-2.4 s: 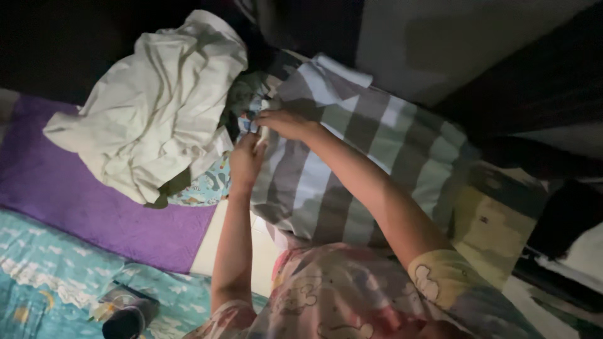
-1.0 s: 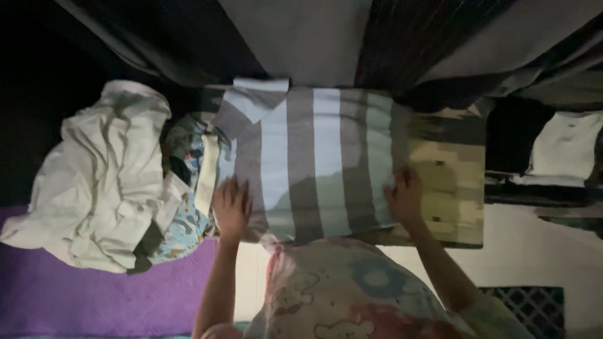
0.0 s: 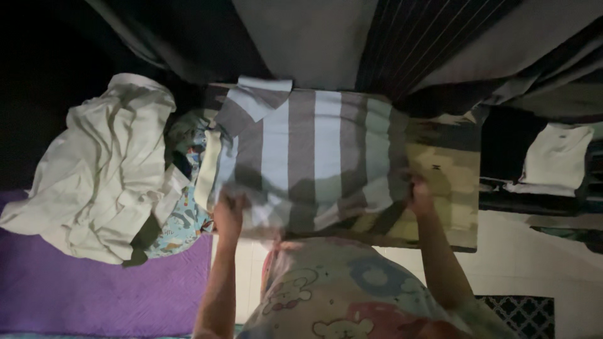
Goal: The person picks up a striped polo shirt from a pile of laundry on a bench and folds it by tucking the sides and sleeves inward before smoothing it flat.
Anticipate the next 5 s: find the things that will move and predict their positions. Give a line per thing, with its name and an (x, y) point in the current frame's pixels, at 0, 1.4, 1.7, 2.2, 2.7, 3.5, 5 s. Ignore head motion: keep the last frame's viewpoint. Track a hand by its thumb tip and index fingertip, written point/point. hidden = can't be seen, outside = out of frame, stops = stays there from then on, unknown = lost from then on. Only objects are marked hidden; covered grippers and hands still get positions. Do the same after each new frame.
striped polo shirt: (311, 155) (310, 136) (310, 133) (316, 140) (313, 142) (313, 142) (302, 144)
left hand: (242, 198)/(233, 195) (252, 150)/(245, 133) (229, 149)/(223, 136) (215, 166)/(215, 166) (235, 197)/(221, 189) (226, 201)/(219, 196) (218, 201)/(205, 198)
right hand: (407, 175)/(399, 169) (388, 137)/(396, 135) (392, 129)/(401, 130) (417, 142)/(418, 148) (323, 172)/(326, 161) (400, 131)/(405, 130) (397, 170)/(400, 173)

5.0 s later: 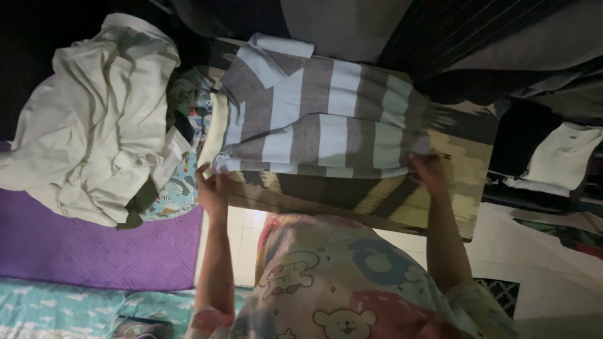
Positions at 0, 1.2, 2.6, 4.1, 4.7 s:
striped polo shirt: (316, 118) (329, 126) (335, 132) stops
left hand: (221, 171)/(208, 166) (245, 129)/(231, 123) (263, 168)/(257, 161) (238, 174)/(239, 164) (258, 178)/(248, 163)
right hand: (411, 155)/(412, 159) (404, 143)/(423, 128) (413, 175)/(415, 160) (448, 170)/(450, 163) (434, 170)/(450, 158)

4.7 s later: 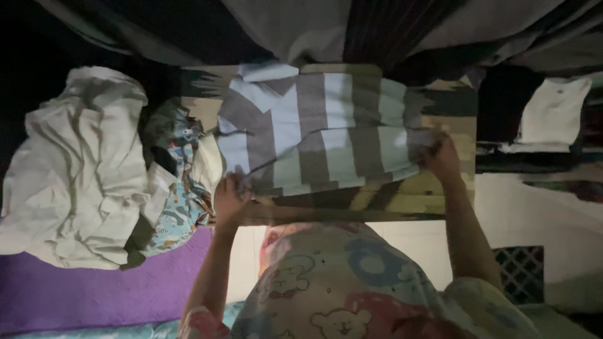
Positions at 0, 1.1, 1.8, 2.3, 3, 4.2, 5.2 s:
striped polo shirt: (316, 132) (319, 124) (319, 146) (320, 147) (322, 148) (324, 148) (306, 149)
left hand: (249, 189)/(236, 177) (265, 96)/(254, 77) (267, 208)/(291, 200) (260, 124)/(236, 118) (233, 142)/(229, 129) (225, 123)/(222, 126) (293, 229)/(290, 219)
right hand: (423, 150)/(438, 135) (342, 87)/(341, 66) (399, 90)/(398, 86) (401, 106)/(398, 98) (417, 140)/(413, 124) (405, 111)/(409, 109) (315, 216)/(309, 201)

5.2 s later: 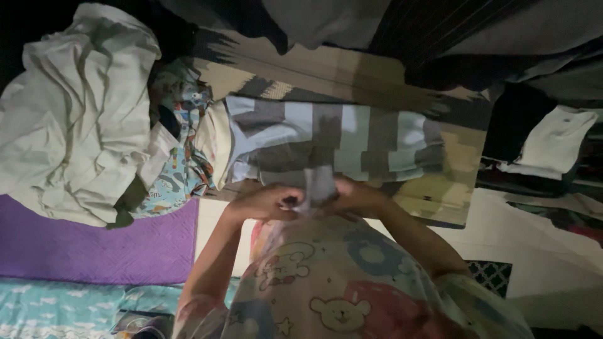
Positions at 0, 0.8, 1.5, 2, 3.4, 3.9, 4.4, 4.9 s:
left hand: (297, 220)/(295, 209) (266, 133)/(265, 128) (245, 109)/(239, 96) (295, 168)/(286, 139) (231, 174)/(229, 168) (258, 185)/(258, 173) (268, 167)/(263, 157) (294, 168)/(294, 137)
right hand: (323, 210)/(317, 194) (418, 147)/(418, 148) (420, 120)/(418, 111) (315, 158)/(311, 137) (347, 190)/(337, 177) (358, 184)/(358, 173) (377, 159)/(376, 142) (376, 142)/(387, 123)

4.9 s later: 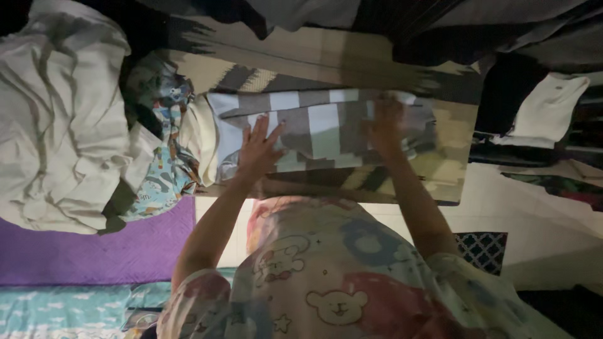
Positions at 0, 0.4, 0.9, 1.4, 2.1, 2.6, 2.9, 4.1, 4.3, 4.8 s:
striped polo shirt: (316, 130) (315, 129) (314, 126) (326, 131) (303, 127) (268, 126) (275, 128) (284, 128) (286, 129) (322, 122)
left hand: (284, 154)/(281, 122) (251, 113)/(248, 95) (228, 118)/(204, 101) (226, 109)/(205, 94) (377, 146)/(379, 126) (310, 146)/(299, 133) (306, 147)/(290, 131) (328, 132)/(314, 109) (326, 128)/(314, 105) (324, 131)/(338, 115)
right hand: (367, 120)/(377, 99) (370, 115)/(382, 94) (379, 111)/(399, 88) (427, 119)/(434, 122) (404, 122)/(406, 109) (328, 115)/(323, 97) (321, 106)/(319, 92) (357, 119)/(368, 112) (361, 123)/(357, 122) (361, 120)/(368, 97)

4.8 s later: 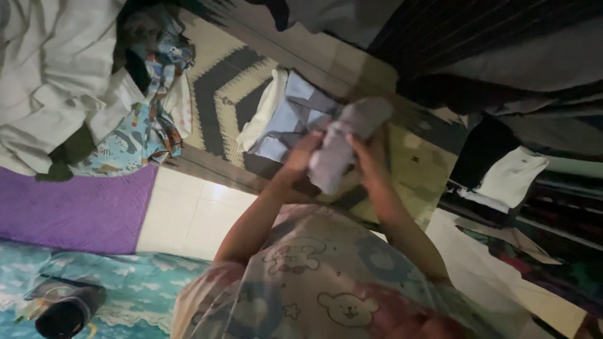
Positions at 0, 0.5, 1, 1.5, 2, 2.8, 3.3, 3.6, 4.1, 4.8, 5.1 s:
striped polo shirt: (311, 130) (295, 120) (294, 123) (297, 120) (339, 98) (353, 131) (347, 125) (348, 125) (341, 124) stops
left hand: (311, 139)/(327, 128) (270, 150)/(281, 131) (294, 148)/(284, 142) (279, 145)/(286, 144) (374, 174)/(380, 148) (358, 102)/(362, 79) (367, 116)/(373, 109) (377, 117)/(374, 109) (367, 118)/(369, 101) (311, 93)/(302, 81) (317, 86)/(312, 83)
right hand: (349, 137)/(359, 119) (297, 138)/(308, 109) (317, 105)/(330, 91) (282, 160)/(278, 134) (377, 109)/(380, 91) (386, 97)/(384, 79) (389, 95)/(385, 88) (393, 96)/(392, 83) (376, 82)/(382, 78) (383, 113)/(386, 107) (379, 100)/(379, 93)

